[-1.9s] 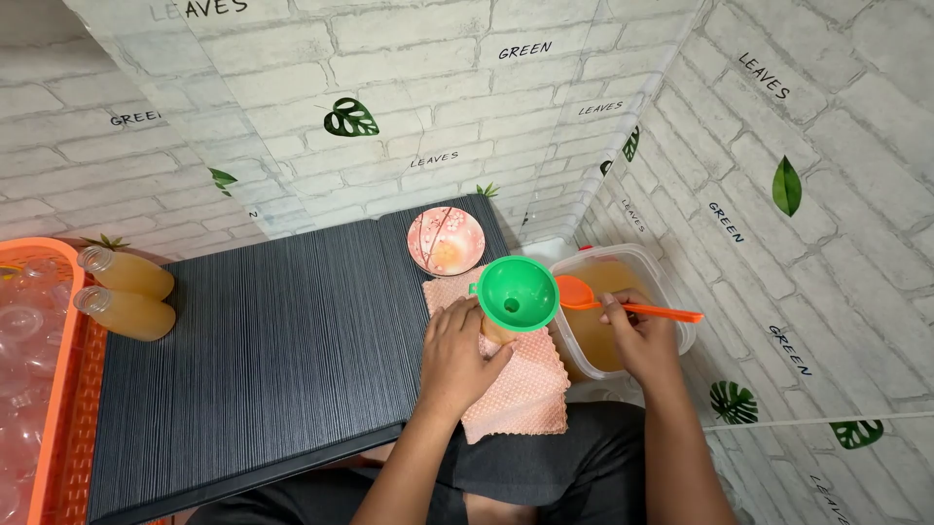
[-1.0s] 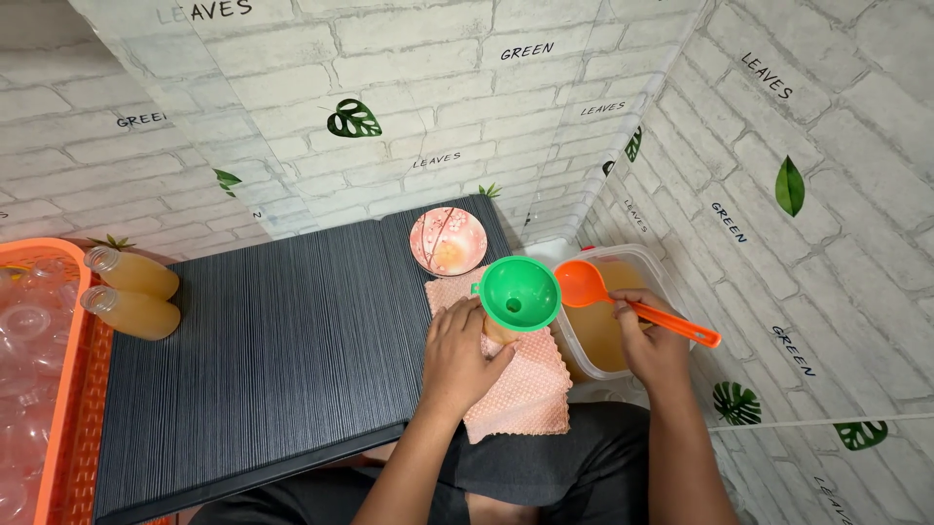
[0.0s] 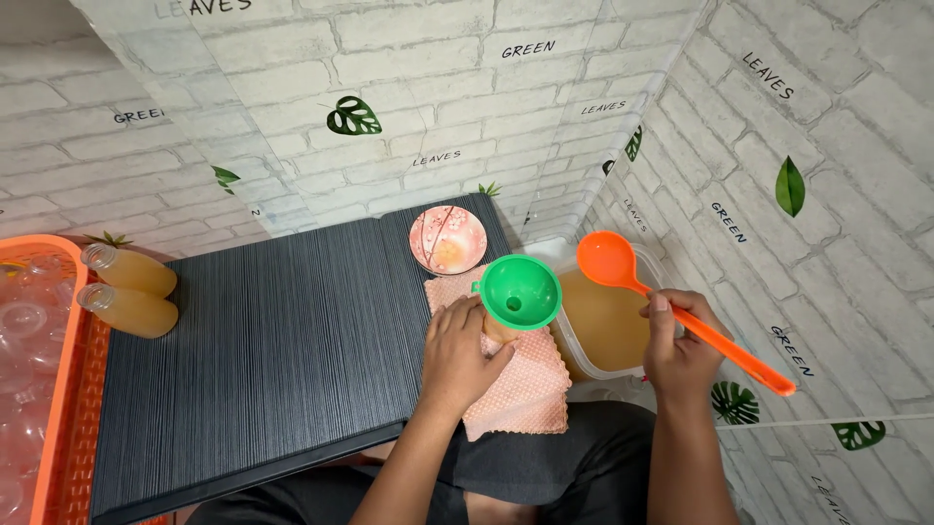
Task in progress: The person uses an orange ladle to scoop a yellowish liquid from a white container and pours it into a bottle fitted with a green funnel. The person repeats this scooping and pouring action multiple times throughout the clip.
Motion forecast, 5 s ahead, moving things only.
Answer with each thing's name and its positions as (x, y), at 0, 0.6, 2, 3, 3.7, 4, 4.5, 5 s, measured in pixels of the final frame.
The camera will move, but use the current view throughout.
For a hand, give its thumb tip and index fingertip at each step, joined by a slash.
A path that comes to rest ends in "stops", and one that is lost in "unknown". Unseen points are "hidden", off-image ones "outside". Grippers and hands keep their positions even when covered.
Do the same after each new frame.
orange plastic ladle: (671, 306) (620, 333) (598, 340) (646, 297) (627, 306) (637, 303) (670, 306) (639, 337)
right hand: (661, 294)/(651, 300) (617, 333)/(607, 323) (599, 357)/(589, 353) (635, 304)/(635, 293) (615, 308)/(605, 299) (628, 301)/(621, 298) (659, 298)/(652, 296) (628, 339)/(623, 323)

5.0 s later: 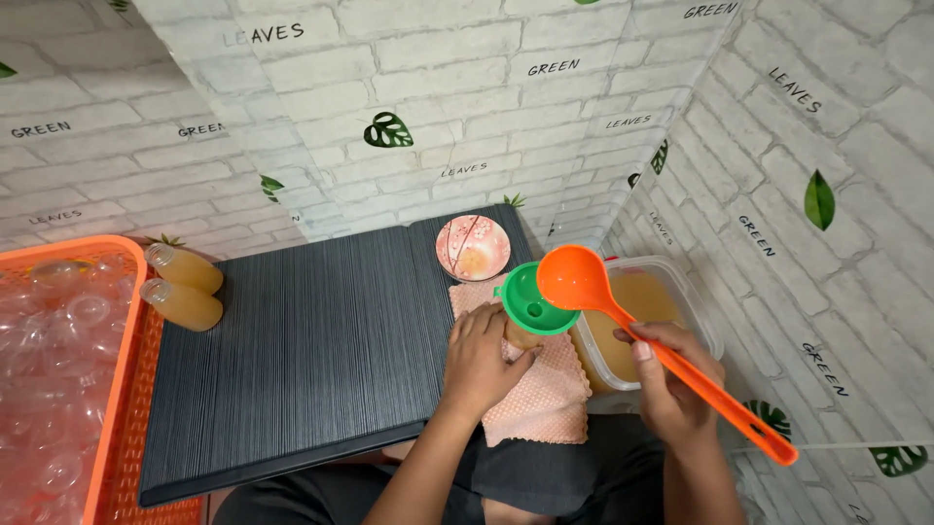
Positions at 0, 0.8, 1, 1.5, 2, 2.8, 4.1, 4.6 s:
orange plastic ladle: (652, 344) (651, 350) (703, 315) (660, 319) (676, 312) (652, 318) (630, 352) (619, 359)
right hand: (641, 346)/(636, 330) (650, 364)/(643, 353) (708, 311)/(687, 303) (655, 304)/(643, 320) (668, 303)/(664, 309) (646, 314)/(635, 309) (630, 355)/(618, 344) (622, 370)/(608, 363)

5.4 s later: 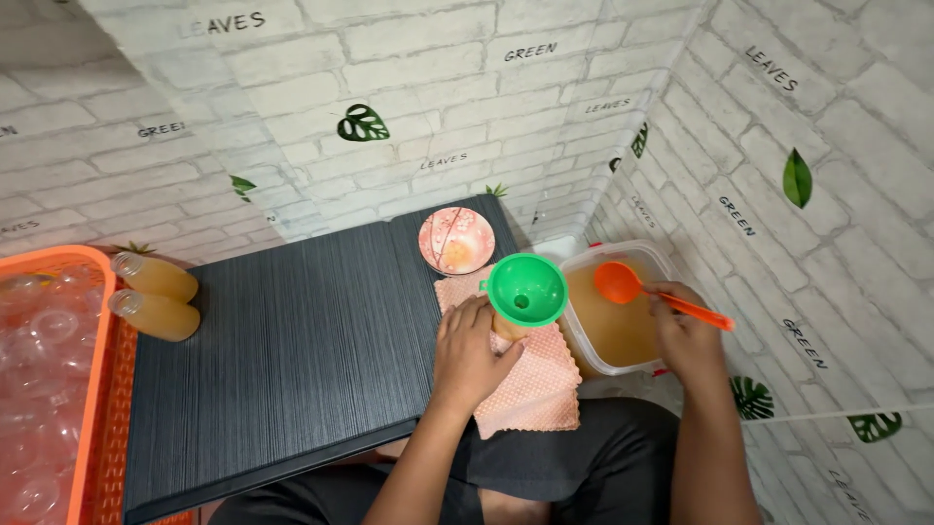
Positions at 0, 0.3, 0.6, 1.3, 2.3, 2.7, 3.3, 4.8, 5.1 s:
orange plastic ladle: (657, 296) (640, 300) (622, 304) (629, 301) (605, 295) (601, 286) (597, 268) (628, 258) (634, 272)
right hand: (657, 296)/(647, 289) (632, 303)/(626, 291) (613, 306)/(607, 296) (621, 298)/(613, 293) (602, 310)/(601, 308) (593, 297)/(596, 295) (586, 279)/(596, 285) (619, 254)/(620, 263) (628, 276)/(625, 281)

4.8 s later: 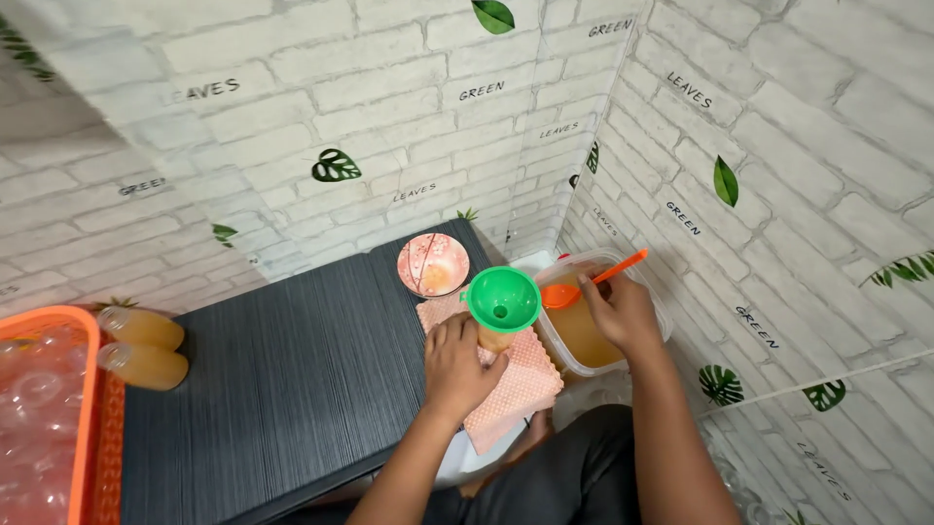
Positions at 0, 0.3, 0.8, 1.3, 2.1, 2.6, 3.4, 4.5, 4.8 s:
orange plastic ladle: (593, 280) (600, 292) (599, 305) (599, 303) (622, 297) (662, 313) (608, 333) (667, 323) (648, 297)
left hand: (502, 359)/(480, 328) (496, 376)/(486, 336) (506, 379)/(496, 331) (507, 379)/(502, 332) (500, 378)/(497, 340) (500, 376)/(493, 341) (510, 369)/(496, 326) (508, 367)/(494, 337) (509, 366)/(497, 326)
right hand: (583, 278)/(586, 285) (594, 297)/(594, 301) (600, 318)/(594, 312) (592, 311)/(592, 304) (610, 296)/(609, 293) (647, 307)/(642, 298) (587, 325)/(589, 316) (658, 321)/(665, 308) (634, 292)/(637, 302)

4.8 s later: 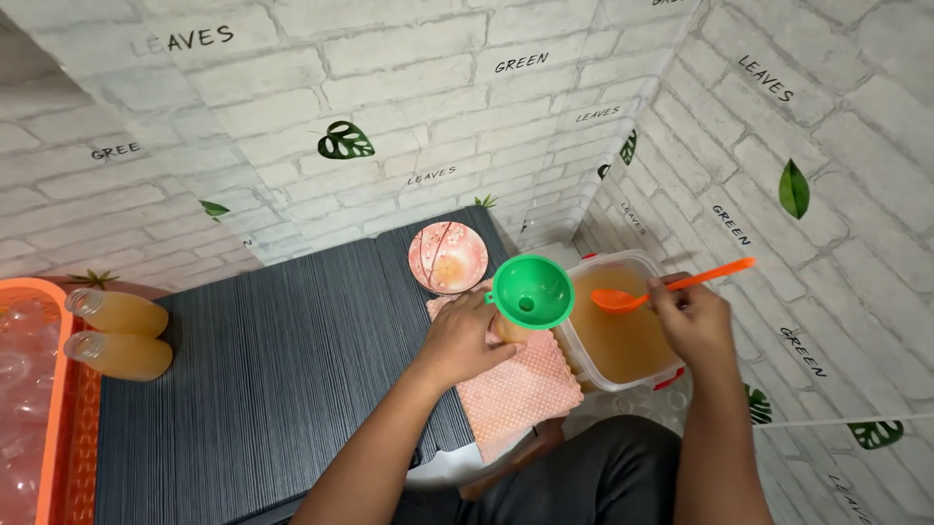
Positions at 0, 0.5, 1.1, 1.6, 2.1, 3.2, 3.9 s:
orange plastic ladle: (670, 287) (655, 287) (625, 296) (648, 294) (669, 293) (631, 324) (623, 329)
right hand: (656, 281)/(656, 291) (646, 290)/(650, 290) (612, 303)/(607, 296) (635, 296)/(629, 293) (655, 289)/(648, 289) (609, 319)/(610, 313) (606, 324)/(604, 321)

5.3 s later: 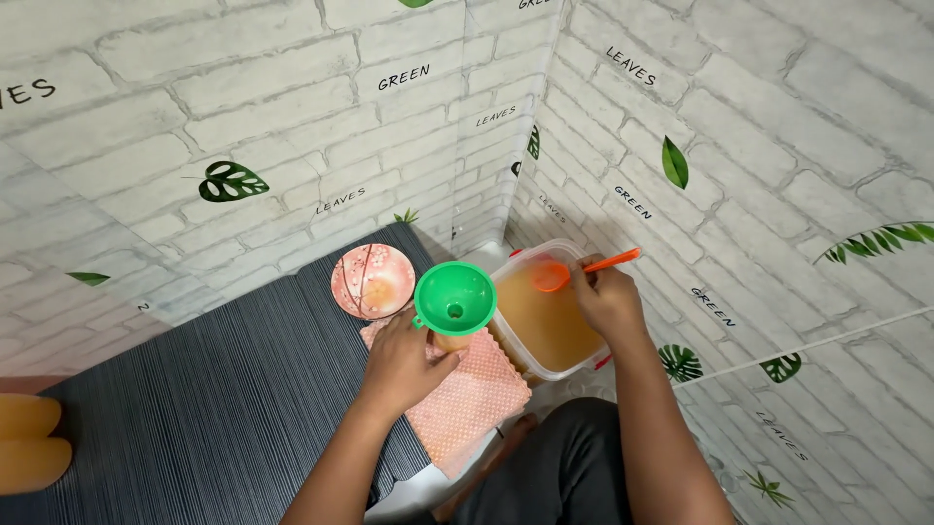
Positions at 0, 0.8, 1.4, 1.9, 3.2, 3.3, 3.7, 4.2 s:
orange plastic ladle: (584, 270) (551, 286) (560, 287) (595, 272) (553, 313) (548, 315) (543, 325) (625, 268)
right hand: (576, 269)/(577, 276) (542, 290)/(536, 290) (550, 286)/(544, 290) (586, 269)/(578, 274) (543, 312)/(539, 305) (536, 312)/(533, 307) (530, 324)/(524, 319) (614, 257)/(605, 264)

